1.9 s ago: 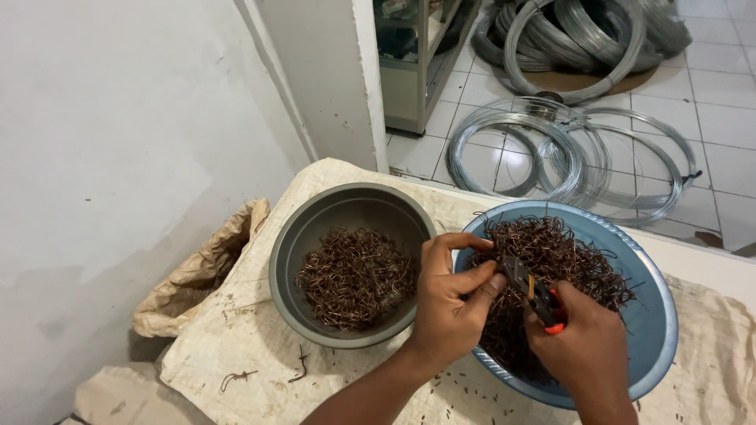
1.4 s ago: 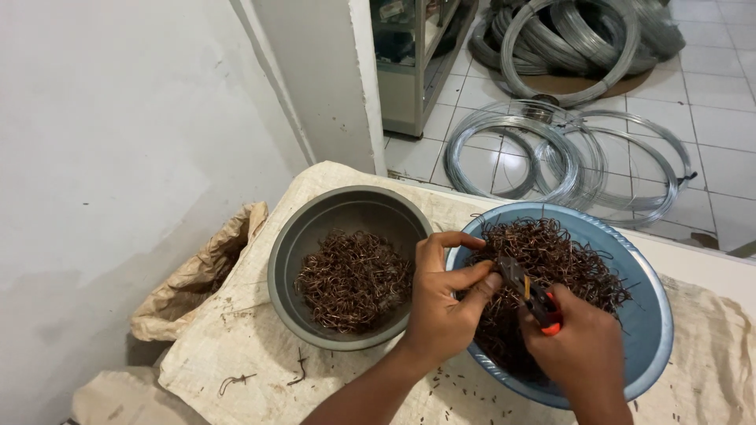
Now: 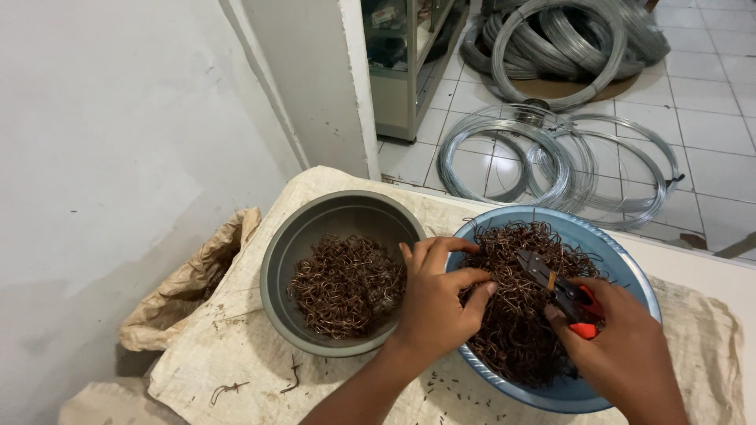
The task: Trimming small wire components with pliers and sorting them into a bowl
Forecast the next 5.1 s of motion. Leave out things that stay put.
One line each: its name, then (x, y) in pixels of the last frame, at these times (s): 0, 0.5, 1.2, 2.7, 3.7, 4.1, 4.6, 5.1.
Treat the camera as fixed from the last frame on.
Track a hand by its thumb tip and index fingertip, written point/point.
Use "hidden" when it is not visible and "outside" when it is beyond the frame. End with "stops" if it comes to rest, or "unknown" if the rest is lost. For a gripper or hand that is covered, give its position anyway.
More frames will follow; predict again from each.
black pliers with orange-red handles: (565, 293) (560, 294) (558, 294) (551, 295) (550, 298) (549, 299) (557, 300) (631, 289)
small brown wire component: hidden hidden hidden hidden (438, 257) (449, 264) (459, 263) (475, 272)
left hand: (488, 288)/(488, 287) (493, 296)/(493, 291) (416, 267)/(416, 249) (404, 273)/(395, 271) (453, 270)/(442, 253) (468, 274)/(465, 263) (467, 275)/(464, 261) (481, 281)/(473, 273)
right hand: (553, 317)/(578, 291) (550, 317)/(575, 291) (550, 317)/(571, 291) (543, 318)/(563, 293) (539, 322)/(561, 294) (536, 322)/(558, 296) (541, 312)/(558, 286) (612, 316)/(597, 292)

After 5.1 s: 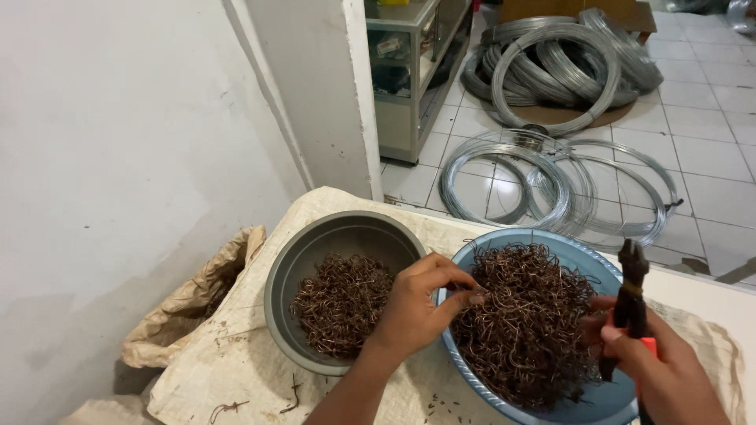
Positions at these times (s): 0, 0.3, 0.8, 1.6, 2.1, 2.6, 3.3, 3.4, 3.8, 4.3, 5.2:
black pliers with orange-red handles: (630, 309) (634, 315) (671, 298) (615, 309) (613, 306) (585, 311) (544, 320) (544, 321) (544, 320) (540, 321) (537, 320)
right hand: (611, 336)/(596, 312) (625, 331)/(599, 289) (654, 323)/(643, 275) (579, 328)/(578, 301) (571, 327)/(582, 294) (551, 330)/(561, 307) (536, 335)/(551, 305) (537, 336)/(551, 306) (542, 338)/(553, 303) (537, 341)/(549, 303) (540, 345)/(548, 301)

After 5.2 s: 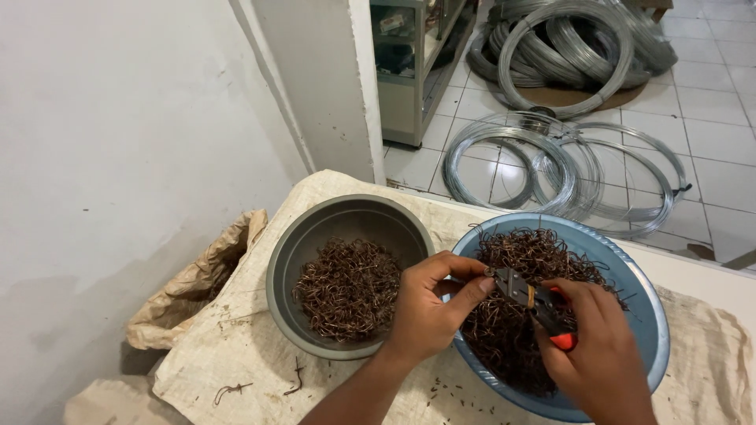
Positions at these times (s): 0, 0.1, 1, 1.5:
left hand: (490, 286)/(487, 276) (492, 289)/(489, 278) (493, 295)/(497, 286) (501, 300)/(504, 283)

